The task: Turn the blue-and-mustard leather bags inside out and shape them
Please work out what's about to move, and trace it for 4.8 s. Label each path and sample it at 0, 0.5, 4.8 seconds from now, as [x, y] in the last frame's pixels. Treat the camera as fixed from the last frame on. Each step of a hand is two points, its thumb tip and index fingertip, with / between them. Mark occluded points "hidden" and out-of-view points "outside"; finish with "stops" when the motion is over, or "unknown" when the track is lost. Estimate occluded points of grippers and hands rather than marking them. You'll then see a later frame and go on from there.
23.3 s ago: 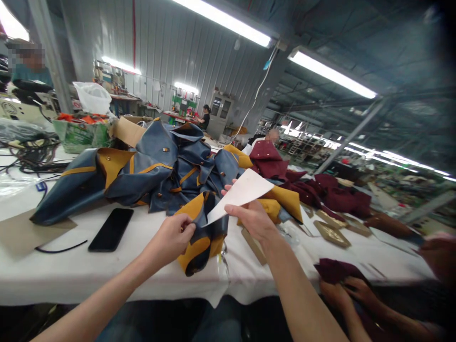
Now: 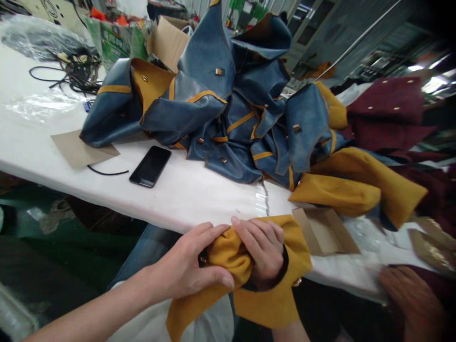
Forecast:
blue-and-mustard leather bag: [241, 268] [255, 275] [283, 309]
left hand: [236, 288]/[231, 234] [248, 311]/[252, 245] [264, 302]/[267, 313]
right hand: [243, 241]/[233, 225] [264, 263]/[247, 248] [294, 329]/[298, 336]

